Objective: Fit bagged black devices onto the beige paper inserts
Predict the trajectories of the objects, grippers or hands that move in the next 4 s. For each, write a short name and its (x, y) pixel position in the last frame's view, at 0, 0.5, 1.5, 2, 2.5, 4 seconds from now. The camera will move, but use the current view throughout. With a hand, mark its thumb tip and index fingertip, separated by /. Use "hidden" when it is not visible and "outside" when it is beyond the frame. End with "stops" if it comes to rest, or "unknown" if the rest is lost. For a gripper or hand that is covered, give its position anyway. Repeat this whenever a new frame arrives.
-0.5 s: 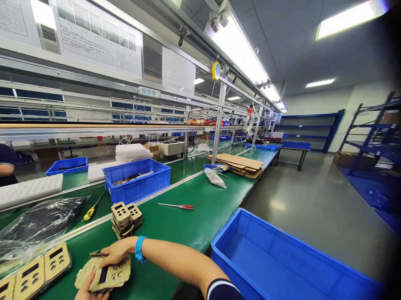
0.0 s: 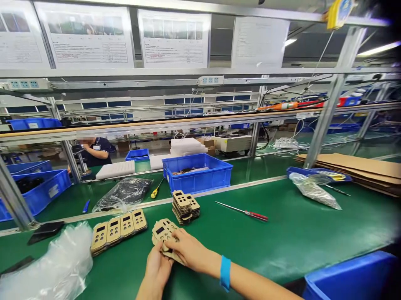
stack of beige faceplates: (165, 238) (174, 245) (176, 247) (178, 249) (171, 251) (170, 236)
left hand: (165, 239)/(166, 235) (165, 241)/(170, 238) (169, 242)/(171, 236) (166, 235)/(174, 234) (165, 237)/(172, 236) (178, 244)/(162, 218)
right hand: (172, 254)/(165, 249) (169, 230)/(170, 228) (179, 225)/(176, 220) (170, 233)/(174, 231) (166, 243)/(173, 243) (185, 234)/(179, 207)

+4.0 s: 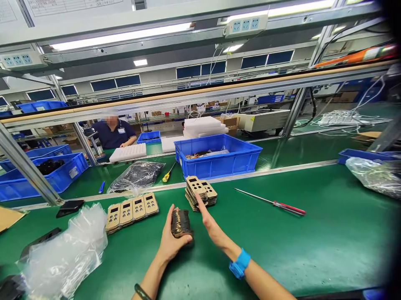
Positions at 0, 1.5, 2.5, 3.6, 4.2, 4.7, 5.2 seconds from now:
stack of beige faceplates: (181, 225) (208, 181) stops
stack of four-faceplate sheets: (132, 211) (132, 211) (132, 213) (139, 212) (148, 231) (143, 235) (142, 249)
left hand: (191, 237)/(173, 206) (181, 260)/(183, 247) (140, 262)/(144, 254) (123, 207)/(116, 206) (132, 244)/(117, 236) (132, 244)/(125, 230) (146, 228)/(147, 230)
right hand: (199, 229)/(192, 197) (201, 177)/(202, 180) (134, 224)/(130, 222) (148, 214)/(152, 203) (168, 218)/(163, 209) (162, 213)/(160, 207) (160, 218)/(155, 216)

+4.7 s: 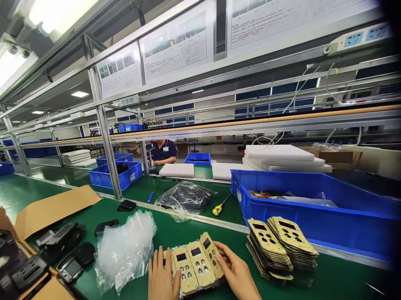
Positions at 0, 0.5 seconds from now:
stack of four-faceplate sheets: (188, 267) (190, 284)
left hand: (175, 269)/(169, 249) (197, 260)/(197, 263)
right hand: (216, 253)/(211, 243) (215, 257)/(206, 251)

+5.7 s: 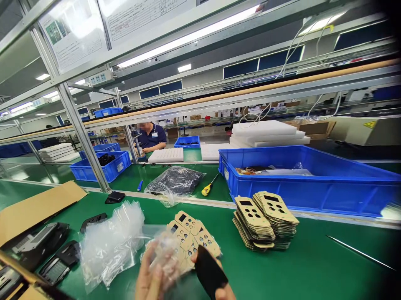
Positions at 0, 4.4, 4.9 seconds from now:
few beige and black faceplates: (210, 271) (191, 285) (213, 218)
clear plastic film: hidden (157, 245) (112, 234)
right hand: (220, 292)/(198, 251) (189, 288)/(182, 277) (203, 216)/(212, 211)

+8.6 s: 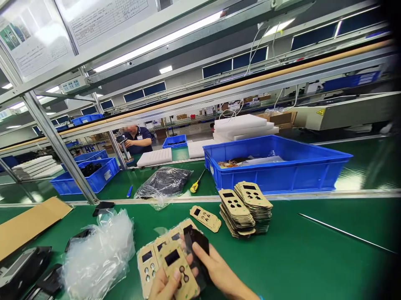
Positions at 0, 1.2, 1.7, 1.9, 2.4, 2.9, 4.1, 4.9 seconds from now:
stack of four-faceplate sheets: (168, 257) (168, 257) (168, 257) (168, 257) (168, 257) (166, 255) (171, 257) (177, 255)
few beige and black faceplates: (196, 253) (222, 249) (212, 238) (208, 238) (199, 212) (205, 217) stops
clear plastic film: (174, 262) (63, 245) (169, 281) (166, 284) (100, 250) hidden hidden hidden
sheet of beige faceplates: hidden hidden hidden hidden hidden hidden (171, 251) (178, 269)
single beige and black faceplate: hidden hidden hidden hidden hidden hidden (193, 237) (202, 267)
left hand: (175, 269)/(176, 251) (93, 248)/(90, 228) (158, 284)/(156, 258) (159, 272)/(165, 267) (108, 247)/(103, 235) (143, 273)/(136, 255) (143, 267)/(135, 254) (158, 258)/(171, 249)
right hand: (194, 243)/(183, 235) (218, 239)/(211, 225) (211, 228)/(205, 219) (206, 231)/(202, 222) (191, 212)/(196, 203) (197, 238)/(194, 231) (197, 238)/(194, 227) (203, 246)/(180, 244)

